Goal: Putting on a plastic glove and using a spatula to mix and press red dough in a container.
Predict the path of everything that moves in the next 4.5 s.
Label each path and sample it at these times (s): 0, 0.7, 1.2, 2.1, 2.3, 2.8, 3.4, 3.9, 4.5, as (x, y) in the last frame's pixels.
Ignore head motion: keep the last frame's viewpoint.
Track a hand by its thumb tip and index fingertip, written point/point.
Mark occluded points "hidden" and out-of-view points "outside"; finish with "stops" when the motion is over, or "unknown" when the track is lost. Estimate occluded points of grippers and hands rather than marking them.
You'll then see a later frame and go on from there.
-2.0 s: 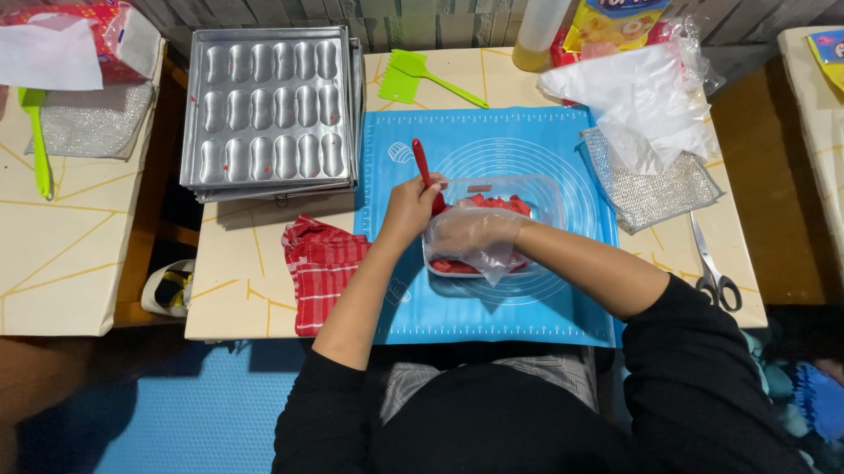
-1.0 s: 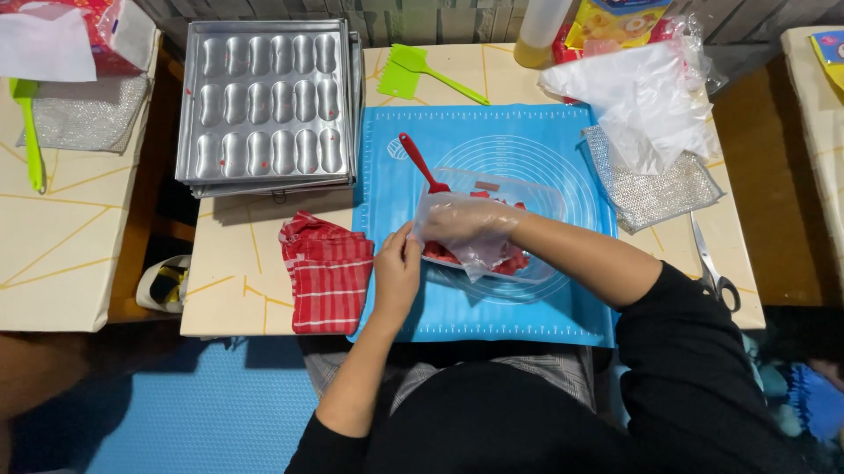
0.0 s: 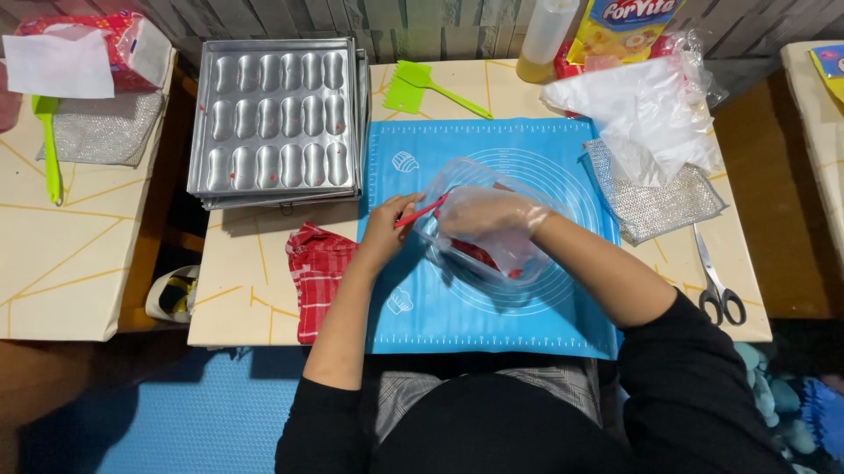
clear plastic container: (489, 222) (486, 218) (487, 220) (479, 215) (479, 215) (477, 209) stops
red spatula: (422, 211) (437, 215) (457, 142) (422, 156) (423, 157) (422, 154) (424, 151) (423, 165) (458, 232)
red dough: (481, 237) (479, 227) (475, 222) (465, 221) (470, 219) (469, 216) (464, 212) (479, 215) (479, 215)
left hand: (410, 204)/(423, 196) (422, 251)/(429, 216) (463, 149)/(469, 136) (435, 166)/(435, 164) (435, 167)/(435, 166) (431, 169)/(436, 162) (427, 165)/(434, 163) (415, 175)/(410, 156) (342, 266)/(345, 261)
right hand: (462, 251)/(464, 228) (508, 249)/(494, 252) (506, 263)/(502, 247) (490, 245)/(492, 231) (458, 254)/(468, 239) (466, 218)/(467, 201) (491, 217)/(495, 206) (577, 240)/(550, 169) (767, 237)/(838, 211)

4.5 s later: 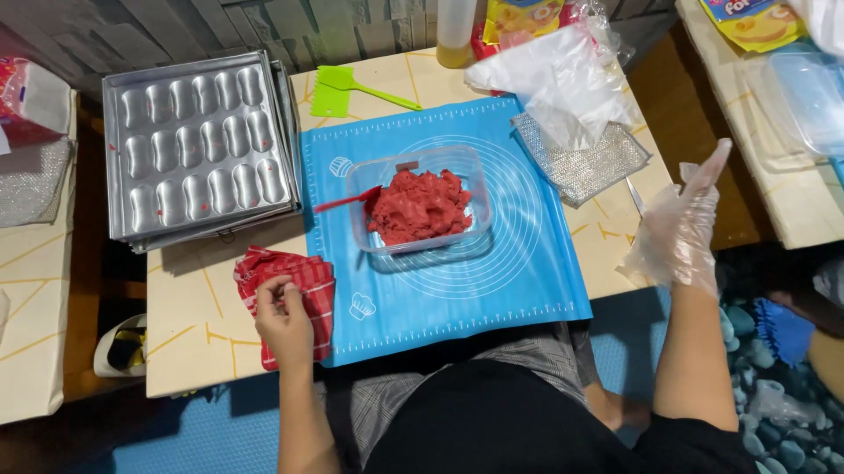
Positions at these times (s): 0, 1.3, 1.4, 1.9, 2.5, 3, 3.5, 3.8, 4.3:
red spatula: (353, 200) (353, 200) (353, 200) (353, 200) (353, 200) (329, 162) (342, 159) stops
black-handled scissors: (637, 200) (538, 205) (535, 203) (178, 358) (200, 325) stops
red dough: (419, 207) (419, 207) (419, 207) (419, 207) (419, 207) (406, 213) (410, 218) (409, 221) (415, 225)
left hand: (290, 288)/(293, 282) (536, 247)/(534, 235) (532, 245)/(531, 234) (174, 388)/(178, 375) (275, 308)/(249, 291) (356, 161)/(355, 144) (367, 165)/(374, 164) (365, 171)/(373, 169) (368, 170)/(378, 162)
right hand: (682, 181)/(736, 146) (536, 200)/(597, 129) (534, 201)/(597, 128) (603, 174)/(644, 131) (445, 188)/(444, 137) (381, 209)/(397, 197) (371, 242)/(386, 213) (382, 261)/(392, 230) (383, 221)/(391, 214)

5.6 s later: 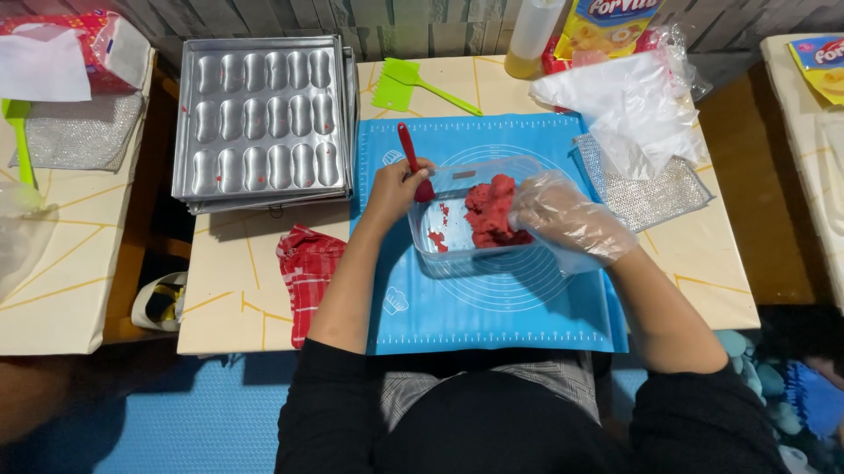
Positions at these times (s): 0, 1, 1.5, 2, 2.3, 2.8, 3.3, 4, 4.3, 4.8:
red spatula: (414, 162) (416, 167) (406, 166) (444, 234) (444, 234) (444, 234) (444, 234) (403, 172) (406, 164) (403, 179)
red dough: (497, 212) (469, 218) (480, 223) (477, 223) (477, 223) (477, 223) (477, 223) (477, 223) (477, 230) (466, 241)
left hand: (427, 172)/(435, 167) (429, 173)/(437, 165) (424, 176)/(428, 163) (455, 255)/(447, 251) (547, 264)/(541, 247) (550, 297)/(545, 308) (487, 293)/(462, 273) (427, 171)/(435, 172) (426, 167)/(435, 169) (424, 180)/(429, 183)
right hand: (509, 221)/(512, 231) (467, 216)/(467, 215) (478, 193)/(488, 190) (593, 153)/(537, 130) (574, 163)/(541, 138) (598, 159)/(536, 136) (560, 154)/(527, 151) (484, 183)/(480, 191) (464, 199)/(455, 213) (424, 202)/(435, 215)

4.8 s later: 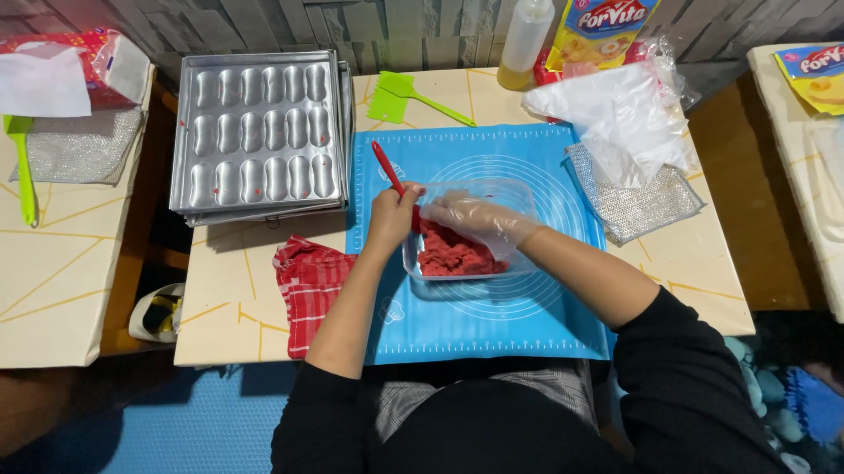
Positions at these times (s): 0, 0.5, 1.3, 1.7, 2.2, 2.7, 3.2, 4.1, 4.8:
red dough: (459, 246) (462, 247) (453, 248) (465, 237) (455, 241) (450, 240) (447, 239) (445, 236) (448, 225)
right hand: (418, 209)/(430, 221) (457, 259)/(467, 249) (428, 236)/(425, 229) (466, 266)/(458, 262) (435, 259)/(438, 244) (486, 272)/(482, 259) (442, 236)/(438, 231) (449, 231)/(442, 217) (461, 235)/(456, 226)

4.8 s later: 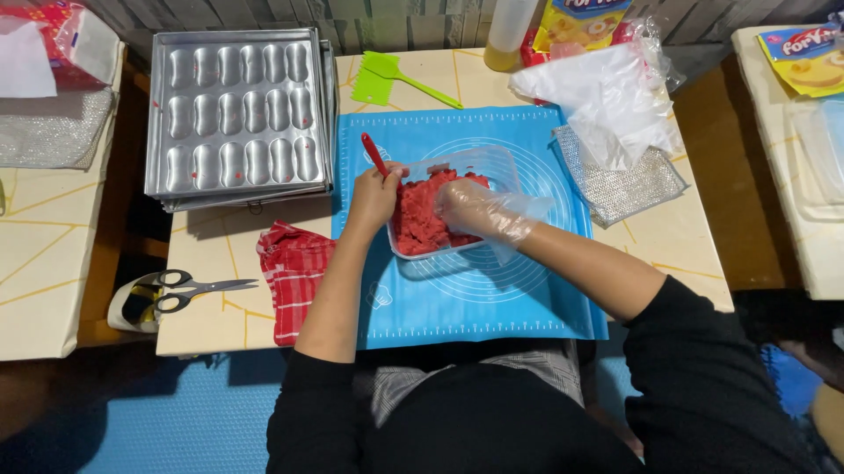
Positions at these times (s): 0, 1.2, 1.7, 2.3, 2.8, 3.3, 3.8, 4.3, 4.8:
clear plastic container: (455, 201) (449, 196) (455, 201) (454, 209) (465, 217) (459, 221) (459, 220) (458, 224) (457, 231)
red spatula: (382, 169) (369, 201) (370, 198) (372, 192) (381, 191) stops
red dough: (435, 212) (424, 219) (430, 224) (434, 235) (436, 240) (445, 238) (438, 241) stops
left hand: (400, 175)/(409, 173) (377, 198)/(388, 191) (382, 196)/(392, 191) (386, 195)/(398, 189) (397, 194)/(409, 190) (401, 197)/(412, 192) (399, 196)/(409, 189) (402, 207)/(395, 187) (540, 280)/(509, 255)
right hand: (449, 223)/(444, 214) (408, 184)/(398, 189) (464, 218)/(441, 214) (433, 232)/(436, 225) (461, 255)/(461, 244) (441, 208)/(453, 205) (432, 243)/(438, 232) (459, 210)/(459, 227) (559, 134)/(500, 110)

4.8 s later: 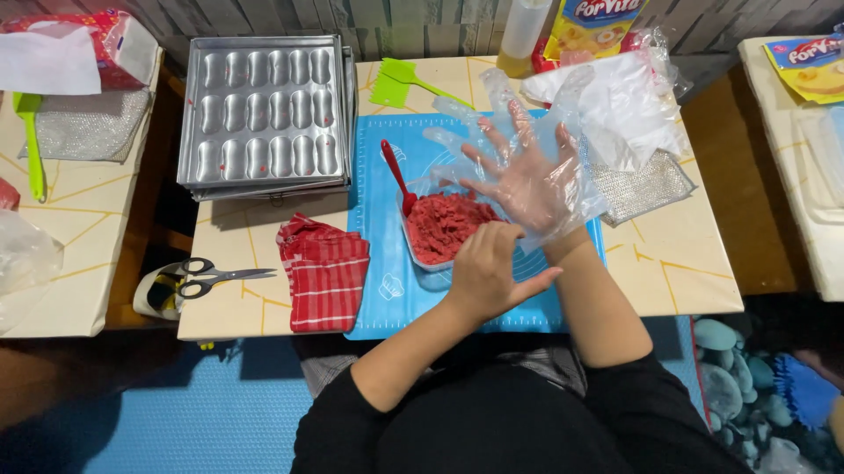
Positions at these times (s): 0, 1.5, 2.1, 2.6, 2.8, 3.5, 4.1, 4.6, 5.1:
red spatula: (398, 176) (398, 177) (403, 161) (403, 161) (405, 166) (437, 132) stops
left hand: (547, 261)/(518, 237) (409, 190)/(417, 184) (415, 178)/(424, 171) (413, 178)/(425, 178) (417, 182)/(427, 183) (412, 234)/(405, 212) (398, 194)/(413, 170) stops
right hand: (567, 125)/(511, 103) (472, 212)/(472, 214) (458, 202)/(455, 201) (459, 232)/(438, 231) (485, 240)/(461, 244) (429, 215)/(413, 222) (417, 208)/(410, 215) (420, 211)/(418, 216) (412, 209)/(404, 214)

